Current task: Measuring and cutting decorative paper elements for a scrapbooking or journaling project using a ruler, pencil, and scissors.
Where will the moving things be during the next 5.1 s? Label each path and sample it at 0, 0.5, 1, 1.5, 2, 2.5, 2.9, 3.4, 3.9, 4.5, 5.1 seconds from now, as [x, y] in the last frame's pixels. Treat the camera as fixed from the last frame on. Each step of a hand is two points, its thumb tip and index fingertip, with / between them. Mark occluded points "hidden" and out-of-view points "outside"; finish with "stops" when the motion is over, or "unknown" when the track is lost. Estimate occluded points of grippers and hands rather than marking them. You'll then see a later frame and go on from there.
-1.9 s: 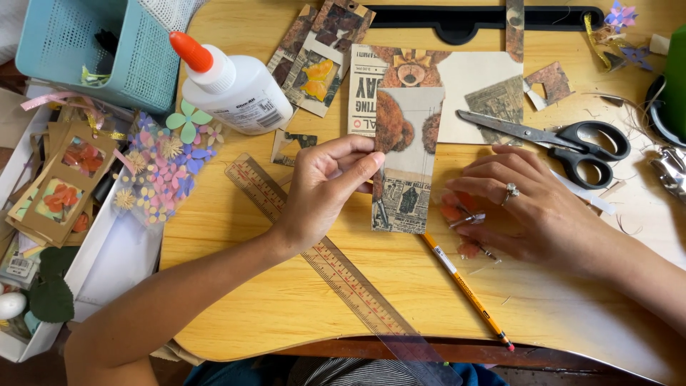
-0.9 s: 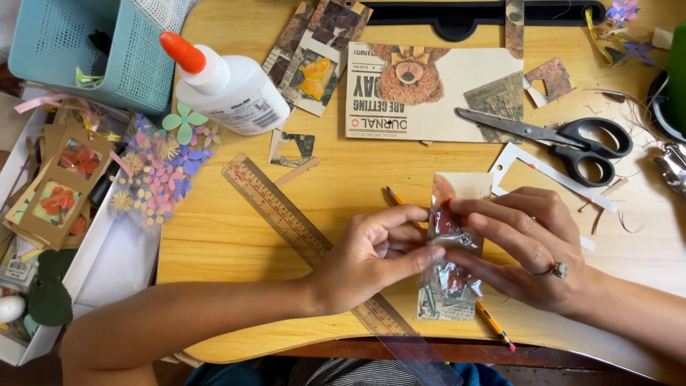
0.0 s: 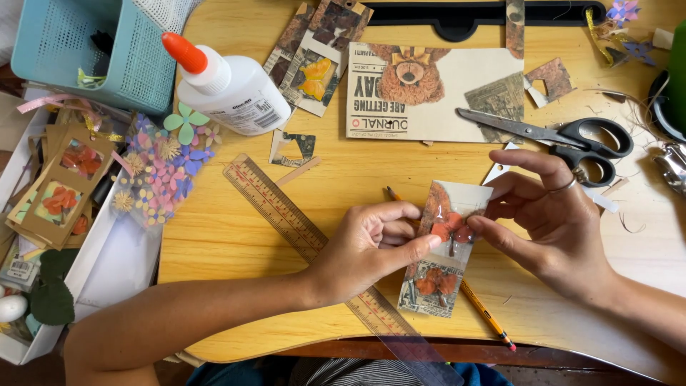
bear and newsprint paper strip: [445, 249] [443, 251] [447, 254] [448, 256] [432, 208] [433, 211] [439, 210] [439, 206] [436, 212] stops
clear strip with red pressed flowers: [445, 253] [444, 255] [444, 258] [444, 258] [435, 211] [437, 215] [440, 214] [441, 209] [438, 217] stops
left hand: [436, 244]/[438, 238] [433, 239]/[420, 249] [434, 242]/[428, 251] [434, 240]/[429, 253] [415, 206]/[418, 213] [416, 205]/[414, 220] [429, 231]/[422, 229] [427, 221]/[422, 228] [423, 218]/[434, 217] [416, 206]/[415, 224] [412, 203]/[406, 226]
right hand: [477, 230]/[495, 160] [476, 234]/[493, 164] [474, 238]/[476, 171] [471, 241]/[478, 174] [469, 243]/[458, 189] [450, 260]/[433, 257] [452, 260]/[446, 257] [450, 262]/[447, 263] [449, 274]/[445, 262] [449, 272]/[445, 258] [449, 265]/[446, 261]

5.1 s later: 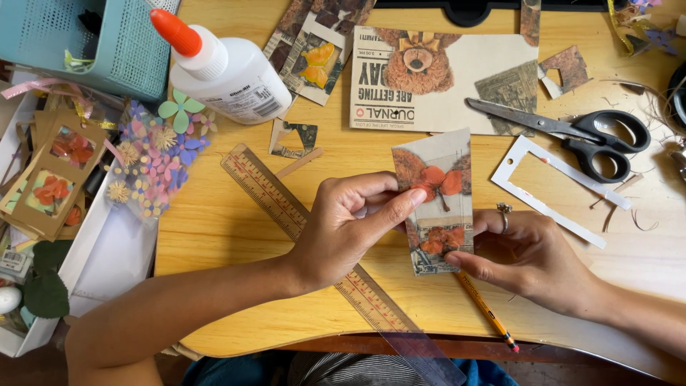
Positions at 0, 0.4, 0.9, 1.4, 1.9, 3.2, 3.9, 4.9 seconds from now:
bear and newsprint paper strip: [437, 205] [432, 197] [432, 197] [432, 198] [432, 197] [431, 198] stops
clear strip with red pressed flowers: [441, 209] [435, 199] [434, 200] [435, 201] [435, 201] [434, 202] [434, 202] [431, 197]
left hand: [418, 199]/[411, 223] [412, 185]/[391, 215] [413, 185]/[400, 214] [416, 189]/[412, 206] [416, 189]/[417, 203] [415, 187]/[417, 203] [415, 189]/[413, 206] [411, 182]/[405, 205]
right hand: [454, 262]/[451, 258] [453, 263]/[439, 255] [455, 257]/[443, 257] [451, 256]/[453, 267] [450, 255]/[455, 268] [452, 255]/[446, 262] [451, 256]/[440, 258] [452, 254]/[463, 270]

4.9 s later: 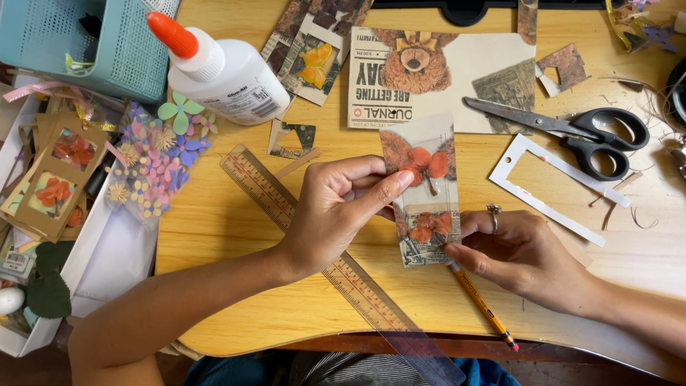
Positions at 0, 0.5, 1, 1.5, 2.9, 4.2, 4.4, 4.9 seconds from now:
bear and newsprint paper strip: [423, 193] [424, 194] [425, 194] [424, 195] [463, 191] [459, 194] stops
clear strip with red pressed flowers: [428, 195] [428, 196] [429, 198] [428, 198] [463, 194] [458, 195] stops
left hand: [407, 181]/[401, 204] [408, 185]/[414, 193] [409, 185]/[417, 190] [407, 184]/[407, 200] [459, 173]/[449, 197] [449, 177]/[454, 189] [449, 181]/[456, 181] [451, 182]/[461, 179]
right hand: [449, 252]/[461, 269] [449, 251]/[460, 267] [449, 252]/[457, 266] [448, 251]/[456, 266] [466, 247]/[476, 258] [461, 245]/[489, 268] [459, 246]/[481, 267] [457, 247]/[490, 268]

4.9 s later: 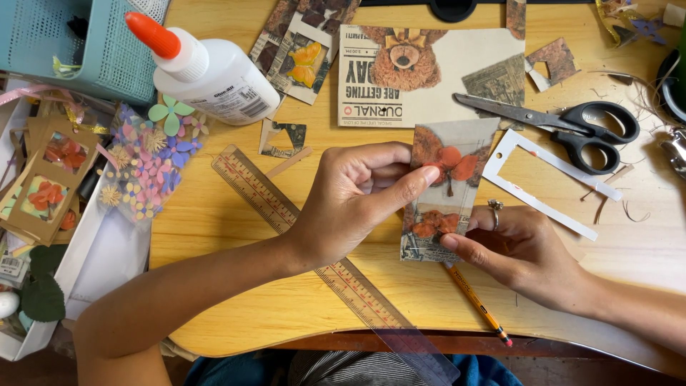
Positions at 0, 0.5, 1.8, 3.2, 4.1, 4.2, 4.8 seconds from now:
bear and newsprint paper strip: [444, 193] [440, 190] [439, 189] [437, 188] [458, 167] [456, 161] [455, 159]
clear strip with red pressed flowers: [443, 194] [440, 190] [438, 190] [438, 189] [457, 165] stops
left hand: [435, 178]/[446, 175] [428, 170]/[439, 176] [426, 168]/[437, 177] [430, 167]/[433, 165] [445, 219]/[460, 171] [444, 217]/[457, 169] [444, 212]/[456, 167]
right hand: [447, 243]/[480, 264] [454, 241]/[466, 258] [447, 244]/[465, 259] [447, 244]/[465, 261] [465, 235]/[467, 248] [494, 209]/[475, 241] [490, 210]/[475, 213]

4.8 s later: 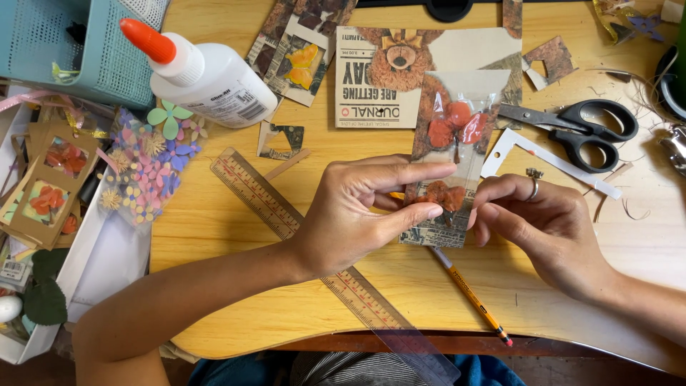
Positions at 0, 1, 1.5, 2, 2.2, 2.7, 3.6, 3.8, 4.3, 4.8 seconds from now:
bear and newsprint paper strip: [451, 159] [451, 159] [450, 159] [431, 148] [426, 134] [449, 154] [488, 140] [490, 142] [487, 135] [472, 121]
clear strip with red pressed flowers: [451, 160] [451, 160] [449, 159] [434, 145] [426, 134] [454, 153] [484, 151] [485, 153] [481, 148] [470, 132]
yellow pencil: [448, 266] [448, 266] [448, 266] [448, 266] [444, 264] [471, 289] [539, 294] [543, 295] [561, 288] [592, 275]
left hand: [440, 212]/[451, 167] [438, 212]/[450, 168] [436, 209]/[447, 166] [425, 196]/[434, 149] [419, 184]/[425, 137] [431, 194]/[451, 163] [469, 202]/[476, 154] [467, 202]/[477, 158] [468, 197]/[473, 155] [460, 189]/[465, 140]
right hand: [487, 210]/[472, 213] [488, 207]/[473, 204] [486, 208]/[470, 205] [461, 286]/[510, 270] [447, 291]/[471, 282] [506, 351]/[494, 332] [546, 329]/[514, 288] [548, 321]/[518, 285] [572, 309]/[541, 280] [633, 298]/[594, 275]

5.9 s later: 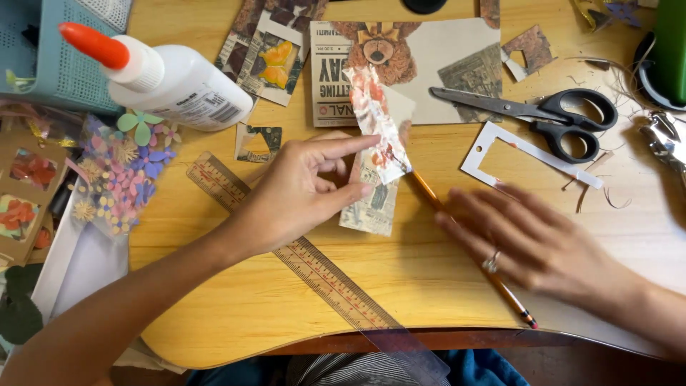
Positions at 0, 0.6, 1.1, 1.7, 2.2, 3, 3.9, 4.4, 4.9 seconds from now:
bear and newsprint paper strip: [376, 177] [313, 190] [222, 178] [328, 201] [354, 232] [402, 171] [469, 135] [395, 83] [425, 118]
clear strip with red pressed flowers: [376, 123] [366, 155] [441, 99] [441, 99] [441, 99] [441, 99] [441, 99] [441, 99] hidden
black-handled scissors: [528, 112] [527, 112] [601, 94] [570, 122] [546, 103] [493, 123] [603, 118] [534, 146] [487, 193]
left hand: [371, 193]/[383, 133] [276, 212]/[259, 108] [163, 216]/[123, 152] [267, 190]/[265, 167] [325, 247]/[331, 224] [431, 202]/[429, 187] [436, 181]/[440, 160] [356, 114]/[351, 111] [387, 143]/[373, 148]
right hand: [482, 237]/[446, 221] [566, 138]/[577, 106] [591, 112]/[604, 76] [473, 193]/[463, 173] [477, 176]/[463, 151] [422, 205]/[434, 143] [481, 147]/[470, 172] [524, 233]/[461, 158] [495, 263]/[453, 201]

